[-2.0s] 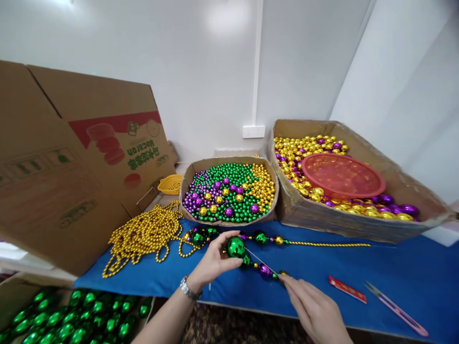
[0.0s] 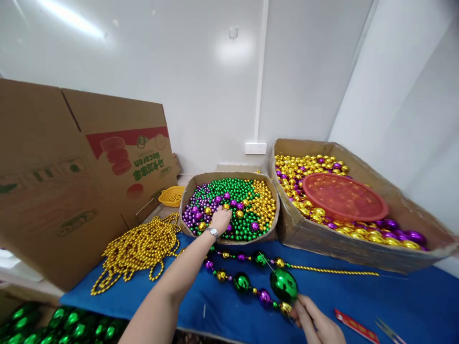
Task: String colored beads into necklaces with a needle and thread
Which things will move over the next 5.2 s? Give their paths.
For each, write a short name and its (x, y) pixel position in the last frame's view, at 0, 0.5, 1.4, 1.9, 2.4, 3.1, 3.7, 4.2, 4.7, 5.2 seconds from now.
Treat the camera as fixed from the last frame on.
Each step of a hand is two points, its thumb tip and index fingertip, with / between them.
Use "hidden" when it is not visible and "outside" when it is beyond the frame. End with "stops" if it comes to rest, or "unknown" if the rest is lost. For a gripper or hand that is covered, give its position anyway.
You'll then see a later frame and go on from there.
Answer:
long beading needle: (271, 268) (274, 263) (286, 258) (274, 259) (272, 265) (309, 289) (294, 275) (310, 261) (386, 245) (323, 251)
large green bead: (283, 285) (287, 282) (299, 277) (290, 277) (286, 279) (316, 295) (299, 287) (312, 298) (332, 294) (285, 313)
small gold bead: hidden hidden hidden (256, 238) (258, 245) (306, 281) hidden hidden (354, 293) (300, 314)
left hand: (229, 218)/(231, 217) (229, 219)/(231, 216) (259, 228)/(263, 228) (253, 235)/(256, 233) (255, 241)/(254, 241) (304, 275)/(305, 276) (295, 264)/(296, 267) (307, 270)/(308, 260) (271, 299)/(274, 291) (267, 295)/(264, 273)
right hand: (297, 307)/(291, 300) (301, 303)/(295, 303) (310, 300)/(304, 296) (309, 301)/(301, 290) (307, 305)/(297, 293) (328, 305)/(320, 302) (312, 297)/(306, 294) (320, 280)/(311, 279) (380, 272)/(365, 269) (330, 278)/(318, 275)

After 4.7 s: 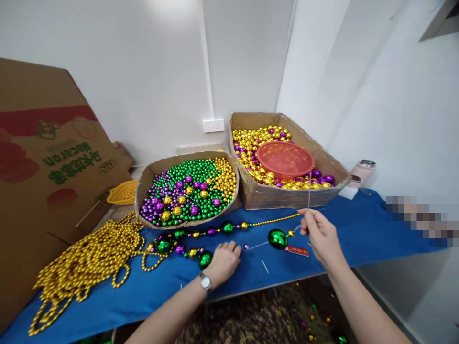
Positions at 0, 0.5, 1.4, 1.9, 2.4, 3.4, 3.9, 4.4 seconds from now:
long beading needle: (310, 191) (271, 208) (324, 203) (325, 209) (323, 205) (318, 198) (305, 198) (275, 209)
large green bead: (278, 239) (244, 267) (248, 262) (249, 260) (232, 253) (231, 255) stops
small gold bead: (290, 233) (255, 263) (259, 258) (260, 255) (244, 248) (247, 253) (242, 258) (242, 258)
multicolored bead necklace: (178, 245) (175, 245) (174, 250) (163, 248) (158, 254) (157, 258) (135, 266) (135, 266)
left hand: (239, 259)/(241, 252) (235, 257)/(231, 241) (257, 260)/(250, 242) (197, 280)/(197, 248) (155, 276)/(159, 271) (248, 256)/(246, 250) (190, 262)/(191, 246) (163, 249)/(166, 239)
right hand: (306, 212)/(298, 213) (275, 228)/(269, 228) (313, 220)/(311, 221) (314, 211)/(316, 216) unknown

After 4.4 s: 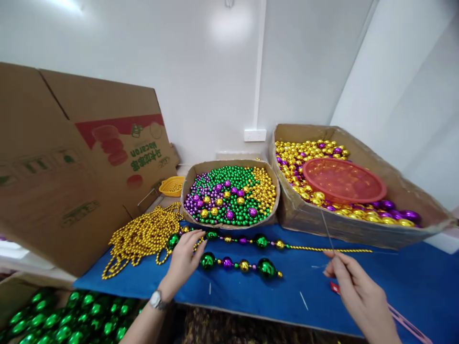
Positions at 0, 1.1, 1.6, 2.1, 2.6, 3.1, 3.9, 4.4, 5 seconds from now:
long beading needle: (328, 233) (267, 260) (266, 262) (267, 266) (266, 266) (286, 245) (316, 229) (330, 231) (316, 234)
large purple bead: hidden (243, 237) (246, 239) (253, 247) (257, 255) (299, 263) (330, 250) (346, 253) (332, 255)
left hand: (204, 241)/(206, 233) (239, 233)/(241, 227) (243, 237)/(244, 229) (255, 249)/(252, 236) (261, 261)/(247, 232) (144, 281)/(143, 277) (227, 265)/(228, 256) (287, 289)/(287, 266) (243, 217)/(244, 216)
right hand: (333, 262)/(326, 255) (293, 293)/(282, 281) (292, 292)/(280, 279) (290, 295)/(279, 283) (286, 291)/(275, 278) (311, 289)/(303, 274) (339, 269)/(331, 262) (357, 276)/(347, 264) (345, 275)/(335, 265)

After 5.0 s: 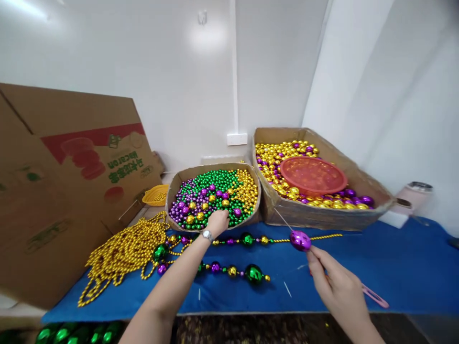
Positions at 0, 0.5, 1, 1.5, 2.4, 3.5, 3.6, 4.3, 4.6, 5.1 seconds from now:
long beading needle: (288, 225) (272, 232) (268, 239) (267, 240) hidden (386, 260) (386, 261) (377, 269) stops
large green bead: (253, 274) (253, 274) (253, 274) (253, 274) (253, 274) (253, 274) (253, 274) (253, 274) (253, 274) (250, 260)
large purple bead: (301, 241) (282, 249) (275, 253) (274, 255) (284, 261) (276, 249) (277, 249) (277, 249) (274, 249) (268, 261)
small green bead: hidden (241, 217) (249, 226) (249, 227) hidden hidden hidden hidden hidden hidden
multicolored bead necklace: (172, 255) (172, 255) (172, 255) (172, 255) (175, 254) (181, 253) (180, 252) (179, 252) (181, 250) (179, 255)
left hand: (228, 218)/(229, 218) (239, 215)/(242, 213) (247, 222)/(247, 222) (248, 226)/(246, 223) (290, 253)/(293, 255) (286, 234)/(284, 240) (286, 233)/(284, 239) (279, 228)/(278, 232) (276, 227)/(275, 231) (284, 231)/(280, 237)
right hand: (311, 257)/(304, 250) (296, 262)/(287, 255) (288, 264)/(279, 258) (289, 267)/(280, 260) (295, 254)/(291, 250) (395, 256)/(400, 254) (395, 256)/(400, 254) (340, 233)/(343, 231) (344, 230)/(345, 233) (302, 247)/(284, 237)

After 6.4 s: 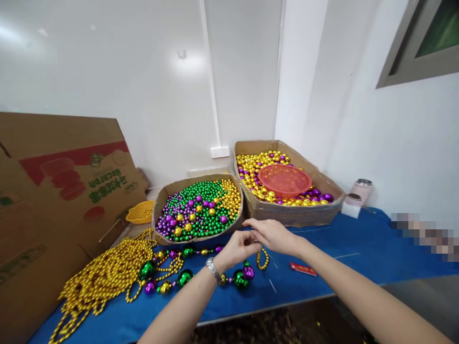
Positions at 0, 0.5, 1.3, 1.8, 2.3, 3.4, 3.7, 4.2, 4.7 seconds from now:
large green bead: (241, 279) (232, 264) (218, 242) (239, 274) (241, 275) (236, 269) (237, 272) stops
large purple bead: (249, 273) hidden hidden hidden (244, 258) hidden hidden hidden hidden
multicolored bead necklace: (166, 271) (167, 270) (155, 270) (167, 268) (173, 267) stops
left hand: (263, 243)/(263, 247) (261, 231)/(261, 237) (250, 205)/(248, 212) (264, 245)/(260, 251) unknown
right hand: (252, 232)/(242, 224) (275, 214)/(271, 222) (245, 135)/(247, 145) (213, 192)/(216, 201) (227, 228)/(227, 226) (253, 246)/(249, 258) (263, 245)/(263, 253) (258, 241)/(253, 245) (255, 249)/(259, 260)

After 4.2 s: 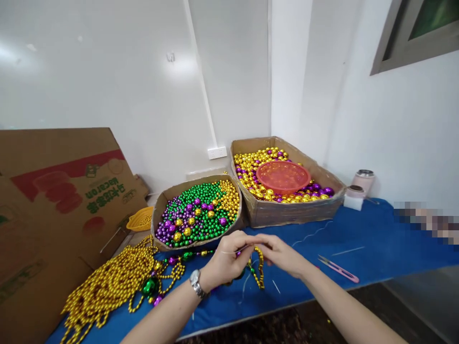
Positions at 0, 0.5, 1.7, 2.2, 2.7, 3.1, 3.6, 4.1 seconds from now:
large green bead: (239, 275) (239, 275) (235, 266) (236, 270) (227, 254) (214, 215) (200, 203) (225, 229)
large purple bead: hidden hidden (237, 256) (240, 258) (233, 239) (215, 195) (199, 177) (222, 218)
small green bead: hidden hidden hidden hidden hidden (218, 183) (200, 164) hidden
multicolored bead necklace: (169, 277) (169, 277) (174, 275) (175, 275) (172, 275) (194, 259) (184, 263) (208, 268)
left hand: (252, 247)/(263, 240) (248, 251)/(254, 245) (230, 244)/(232, 253) (233, 238)/(236, 246) (233, 216)/(234, 224) (211, 165)/(208, 174) (186, 131)/(183, 144) (220, 203)/(221, 213)
right hand: (256, 244)/(252, 248) (254, 253)/(259, 264) (263, 256)/(264, 265) (278, 225)/(275, 232) (249, 227)/(256, 234) (229, 179)/(245, 184) (208, 154)/(231, 154) (234, 206)/(245, 210)

